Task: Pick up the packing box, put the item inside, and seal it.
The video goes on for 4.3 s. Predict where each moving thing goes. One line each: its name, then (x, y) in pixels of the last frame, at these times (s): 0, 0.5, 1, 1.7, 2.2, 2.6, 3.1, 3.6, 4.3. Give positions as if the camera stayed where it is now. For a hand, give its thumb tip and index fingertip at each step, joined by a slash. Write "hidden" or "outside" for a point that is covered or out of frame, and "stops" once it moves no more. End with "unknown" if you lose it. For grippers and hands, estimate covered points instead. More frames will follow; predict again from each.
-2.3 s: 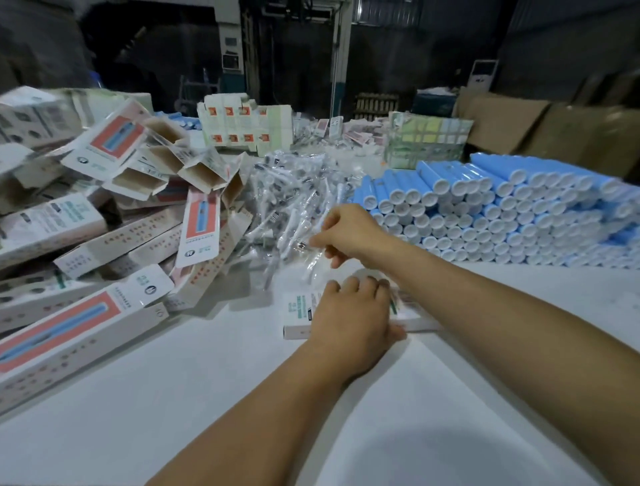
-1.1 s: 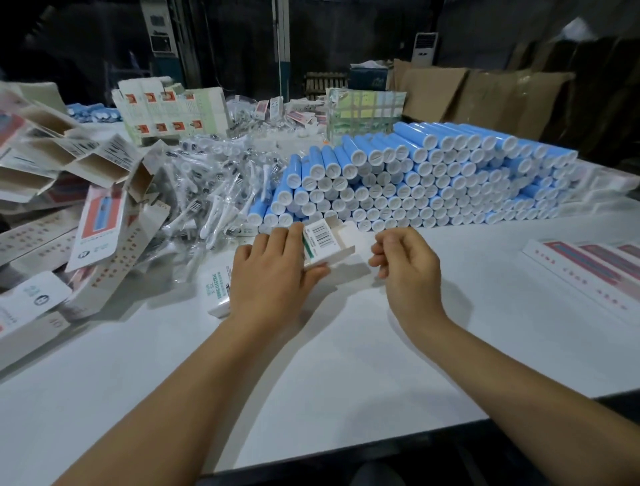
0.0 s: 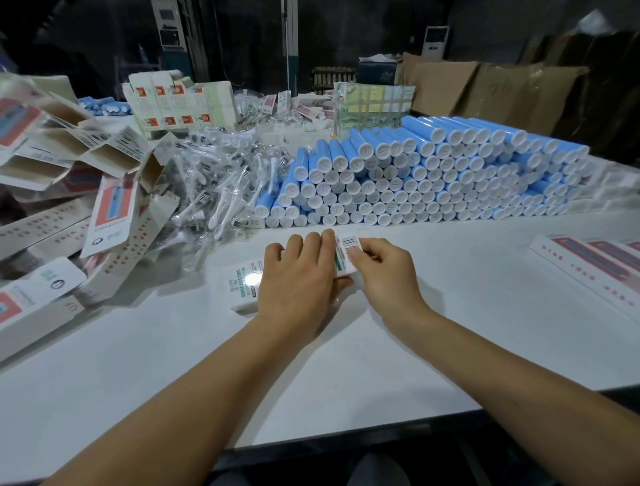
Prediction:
white toothbrush box: (298, 271) (295, 266) (300, 269) (301, 271) (298, 274) (287, 270) (284, 276) (293, 255) (426, 201)
left hand: (347, 277)/(314, 238) (348, 269)/(314, 229) (357, 271)/(320, 232) (357, 278)/(320, 232) (352, 283)/(318, 232) (342, 265)/(305, 221) (337, 282)/(304, 229) (262, 204)/(299, 217) (297, 231)/(320, 243)
right hand: (349, 246)/(342, 245) (349, 234)/(337, 228) (359, 229)/(339, 234) (369, 245)/(351, 227) (347, 258)/(359, 222) (350, 253)/(344, 234) (347, 258)/(345, 234) (314, 276)/(318, 235) (431, 226)/(434, 194)

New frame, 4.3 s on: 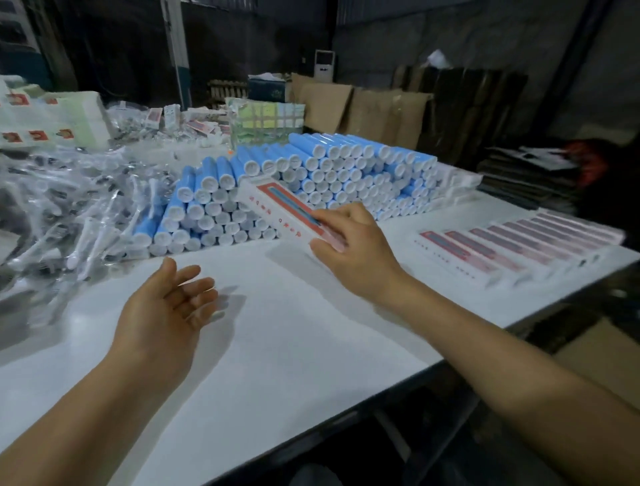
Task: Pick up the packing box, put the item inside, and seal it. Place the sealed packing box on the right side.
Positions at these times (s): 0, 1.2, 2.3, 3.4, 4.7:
white toothbrush box: (295, 215) (401, 260) stops
white toothbrush box: outside outside outside (229, 254) (234, 294)
left hand: (174, 259)/(205, 268) (250, 326)/(256, 324) outside (279, 320)/(273, 319) (272, 310)/(240, 283)
right hand: (311, 236)/(311, 206) (246, 295)/(241, 307) (247, 304)/(230, 311) (264, 261)/(247, 258) (290, 142)/(291, 138)

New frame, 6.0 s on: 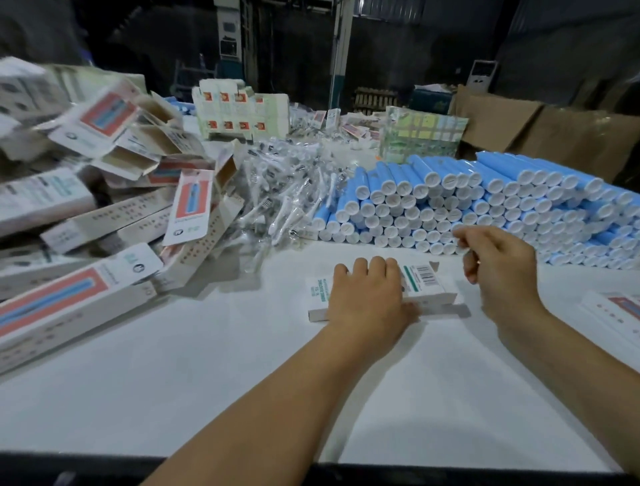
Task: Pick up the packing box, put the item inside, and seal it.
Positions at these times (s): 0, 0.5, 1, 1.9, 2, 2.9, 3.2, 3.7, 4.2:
white toothbrush box: (378, 293) (378, 290) (378, 288) (374, 279) (371, 276) (381, 290) (377, 292) (385, 288) (381, 292)
wrapped brush head: hidden (234, 255) (434, 202) hidden hidden hidden hidden hidden hidden
right hand: (465, 234)/(449, 233) (238, 271)/(234, 269) (450, 181)/(464, 181) (500, 262)/(475, 265) (496, 268)/(483, 271) (435, 280)/(439, 273) (434, 280)/(431, 272) (451, 263)/(429, 258) (441, 275)/(430, 260)

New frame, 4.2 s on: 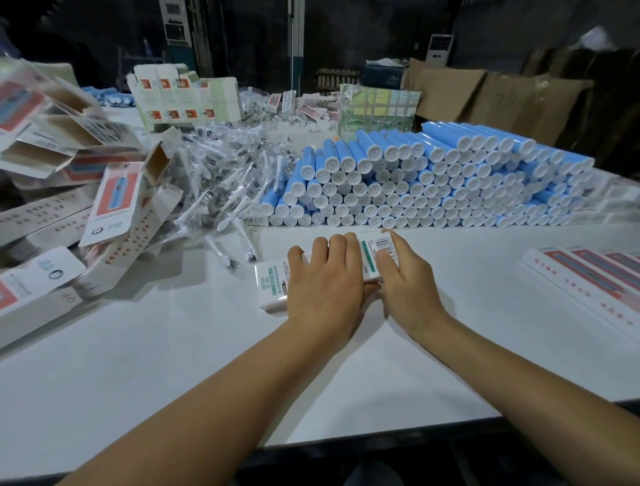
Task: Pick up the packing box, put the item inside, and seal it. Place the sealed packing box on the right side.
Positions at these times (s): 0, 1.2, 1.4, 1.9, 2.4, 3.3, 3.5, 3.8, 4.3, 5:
white toothbrush box: (327, 271) (333, 268) (327, 268) (326, 267) (313, 236) (473, 233) (564, 280) (575, 280) (582, 284) (582, 284)
left hand: (373, 277)/(337, 242) (374, 274)/(340, 233) (371, 275)/(335, 231) (371, 275)/(337, 228) (287, 186)/(314, 202) (325, 224)/(344, 237) (327, 225)/(347, 237) (336, 235)/(355, 242) (391, 304)/(385, 312) (310, 249)/(309, 258)
right hand: (383, 247)/(373, 233) (385, 246)/(389, 219) (386, 249)/(370, 235) (380, 247)/(379, 220) (370, 246)/(368, 226) (483, 254)/(482, 222) (574, 299)/(582, 274) (592, 297)/(601, 276) (392, 242)/(382, 240) (363, 274)/(347, 281)

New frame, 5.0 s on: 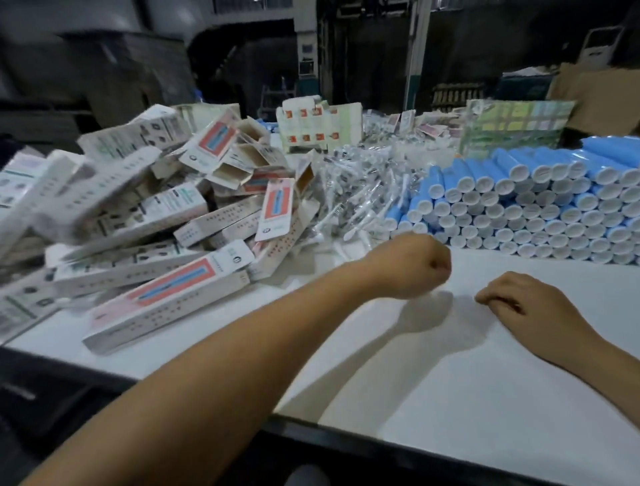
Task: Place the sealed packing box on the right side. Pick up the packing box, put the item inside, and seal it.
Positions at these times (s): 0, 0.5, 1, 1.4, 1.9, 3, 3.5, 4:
white toothbrush box: (145, 218) (141, 216) (133, 190) (402, 246) (455, 267) (478, 295) (481, 294) (463, 276)
left hand: (441, 267)/(438, 275) (159, 209)/(156, 189) (182, 176)/(177, 166) (412, 192)/(416, 220) (445, 229)/(417, 249) (527, 320)/(511, 269) (527, 324)/(507, 275) (511, 286)/(481, 240)
right hand: (494, 302)/(475, 306) (498, 313)/(475, 308) (502, 320)/(478, 320) (491, 301)/(477, 303) (486, 311)/(478, 269) (623, 121)/(613, 132) (601, 142)/(607, 141) outside

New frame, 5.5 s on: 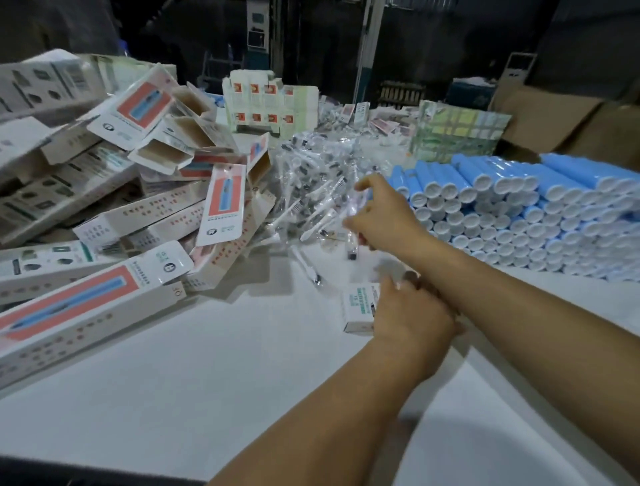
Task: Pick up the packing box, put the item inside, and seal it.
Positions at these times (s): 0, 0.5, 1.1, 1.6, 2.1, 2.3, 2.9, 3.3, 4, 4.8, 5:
white toothbrush box: (400, 306) (414, 294) (416, 290) (407, 288) (413, 296) (415, 300) (416, 293) (420, 296) (418, 295) (413, 296) (412, 296)
wrapped brush head: (353, 230) (518, 278) hidden hidden hidden hidden hidden hidden hidden hidden hidden
left hand: (450, 312)/(439, 280) (465, 297)/(439, 245) (465, 293)/(440, 241) (457, 288)/(432, 238) (466, 309)/(441, 259) (464, 316)/(438, 267) (469, 300)/(441, 247) (478, 307)/(443, 262) (460, 313)/(439, 261) (462, 301)/(434, 249) (462, 304)/(432, 254)
right hand: (346, 218)/(353, 192) (540, 266)/(562, 262) (545, 264)/(520, 264) (497, 278)/(487, 272) (473, 287)/(478, 269) (480, 287)/(487, 284) (506, 270)/(470, 267) (486, 286)/(478, 268) (493, 286)/(475, 274) (486, 286)/(479, 277) (493, 287)/(477, 279)

